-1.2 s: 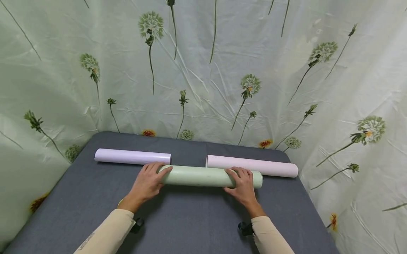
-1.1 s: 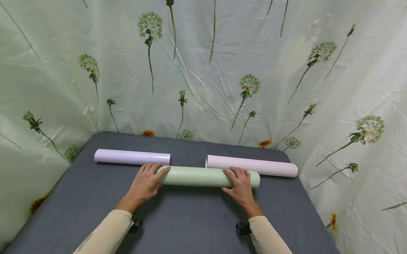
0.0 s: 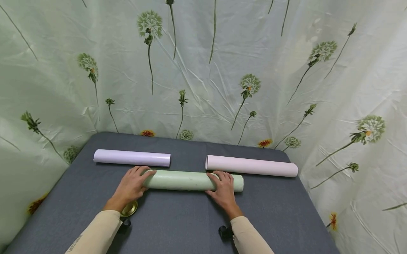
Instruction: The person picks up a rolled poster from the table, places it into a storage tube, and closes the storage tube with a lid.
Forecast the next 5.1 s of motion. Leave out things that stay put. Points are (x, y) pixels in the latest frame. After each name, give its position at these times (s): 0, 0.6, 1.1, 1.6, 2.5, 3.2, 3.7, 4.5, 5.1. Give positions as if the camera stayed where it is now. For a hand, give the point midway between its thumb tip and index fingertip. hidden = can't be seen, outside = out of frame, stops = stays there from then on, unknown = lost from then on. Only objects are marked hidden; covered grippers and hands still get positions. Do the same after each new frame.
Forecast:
left hand: (149, 181) (148, 181) (150, 182) (151, 181) (125, 151) (122, 157) (124, 158) stops
right hand: (204, 183) (204, 184) (205, 183) (212, 179) (252, 165) (258, 168) stops

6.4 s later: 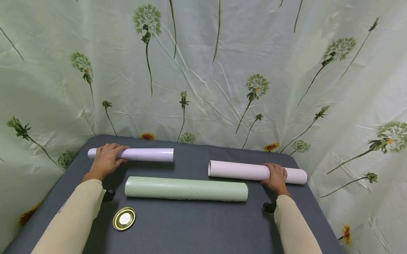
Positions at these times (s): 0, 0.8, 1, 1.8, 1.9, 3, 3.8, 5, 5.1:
lavender rolled poster: (131, 154) (133, 152) (134, 153) (133, 152) (133, 153) (142, 153) (148, 153) (154, 153) (155, 153)
pink storage tube: (258, 172) (257, 172) (258, 170) (260, 164) (260, 163) (255, 161) (252, 160) stops
left hand: (124, 155) (126, 153) (126, 154) (125, 154) (125, 154) (133, 154) (139, 154) (146, 154) (146, 155)
right hand: (263, 175) (261, 174) (262, 173) (265, 166) (265, 165) (261, 163) (259, 162) stops

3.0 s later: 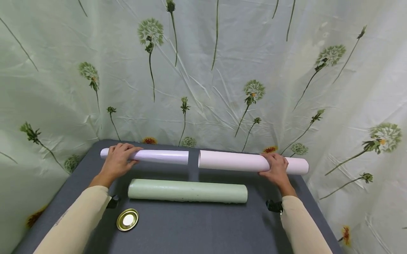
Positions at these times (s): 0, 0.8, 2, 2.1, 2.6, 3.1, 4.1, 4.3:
lavender rolled poster: (144, 155) (150, 155) (157, 155) (157, 155) (159, 154) (162, 154) (169, 157) (171, 157)
pink storage tube: (254, 163) (251, 162) (250, 161) (250, 161) (249, 161) (248, 161) (244, 160) (244, 160)
left hand: (136, 157) (142, 157) (149, 157) (149, 157) (149, 156) (152, 156) (159, 159) (161, 159)
right hand: (260, 164) (258, 163) (256, 163) (256, 163) (255, 163) (253, 163) (250, 162) (250, 162)

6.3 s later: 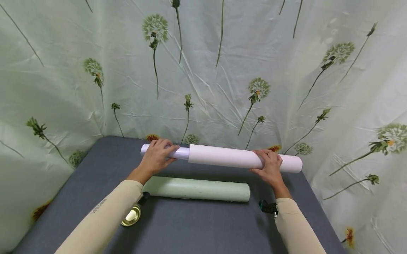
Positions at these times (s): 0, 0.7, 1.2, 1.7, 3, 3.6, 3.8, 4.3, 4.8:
lavender rolled poster: (182, 153) (182, 155) (181, 155) (176, 153) (174, 153) (174, 153) (174, 154) (176, 155) (177, 156)
left hand: (175, 155) (181, 158) (181, 156) (172, 151) (148, 148) (150, 149) (151, 150) (157, 152) (163, 153)

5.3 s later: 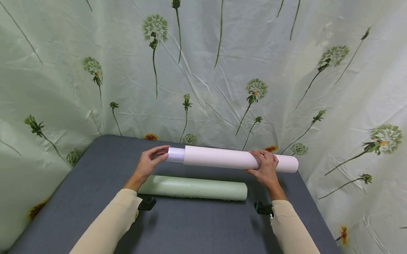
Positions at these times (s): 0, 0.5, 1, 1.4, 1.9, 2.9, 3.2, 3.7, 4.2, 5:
gold metal lid: (137, 214) (137, 214) (137, 214) (137, 214) (137, 214) (137, 214) (137, 214) (137, 214) (137, 214) (129, 215)
left hand: (166, 151) (169, 152) (173, 154) (178, 153) (181, 153) (170, 154) (156, 162) (137, 182) (130, 203) (133, 219)

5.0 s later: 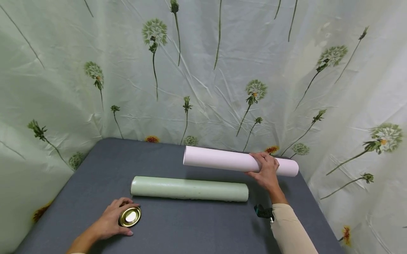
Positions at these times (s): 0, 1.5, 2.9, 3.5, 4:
gold metal lid: (130, 217) (134, 217) (143, 212) (150, 196) (158, 185)
left hand: (134, 221) (137, 219) (145, 218) (152, 200) (160, 188)

